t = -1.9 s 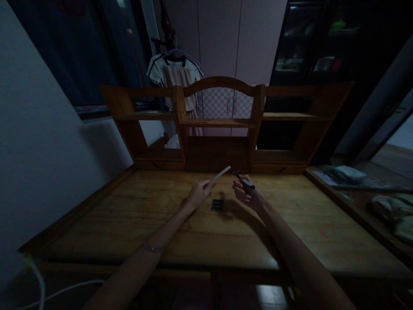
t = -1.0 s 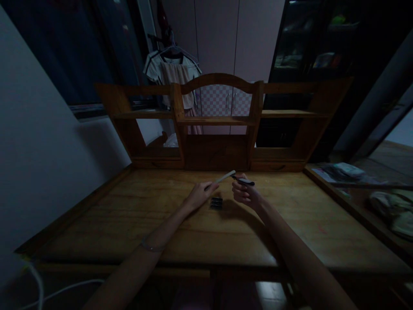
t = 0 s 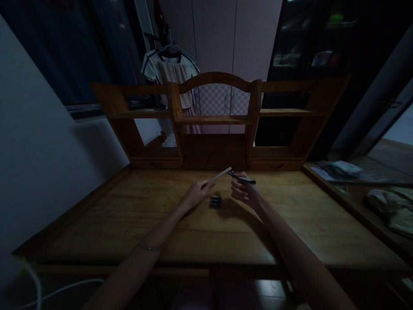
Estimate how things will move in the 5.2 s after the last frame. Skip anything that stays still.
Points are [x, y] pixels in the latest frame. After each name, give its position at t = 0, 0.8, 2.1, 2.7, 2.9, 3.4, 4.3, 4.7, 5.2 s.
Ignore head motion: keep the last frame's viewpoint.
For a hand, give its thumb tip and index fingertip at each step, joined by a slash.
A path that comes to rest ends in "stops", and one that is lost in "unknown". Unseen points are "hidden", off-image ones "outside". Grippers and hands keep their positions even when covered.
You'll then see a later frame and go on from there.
black and silver razor: [242, 178] [242, 180] [238, 181] [239, 181] [240, 182] [240, 185] [237, 188] stops
right hand: [237, 175]/[245, 187] [237, 176]/[244, 188] [234, 178]/[241, 189] [234, 178]/[241, 189] [235, 178]/[241, 188] [233, 179]/[239, 189] [234, 182]/[236, 191] [228, 185]/[237, 192] [226, 184]/[235, 191]

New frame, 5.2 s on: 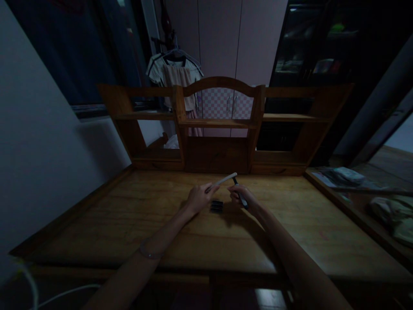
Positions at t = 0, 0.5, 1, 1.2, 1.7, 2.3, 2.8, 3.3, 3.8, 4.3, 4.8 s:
white toothbrush: [221, 181] [220, 181] [217, 177] [220, 180] [217, 177] stops
black and silver razor: [239, 194] [239, 193] [238, 193] [238, 193] [237, 188] [238, 190] [232, 187] [232, 187] [234, 189] stops
right hand: [229, 188]/[237, 195] [229, 188]/[236, 195] [227, 187]/[235, 195] [227, 187]/[237, 195] [232, 180]/[233, 194] [234, 179]/[225, 192] [229, 185]/[224, 186] [231, 181]/[226, 191] [230, 182]/[229, 194] [232, 183]/[237, 193] [231, 183]/[236, 192]

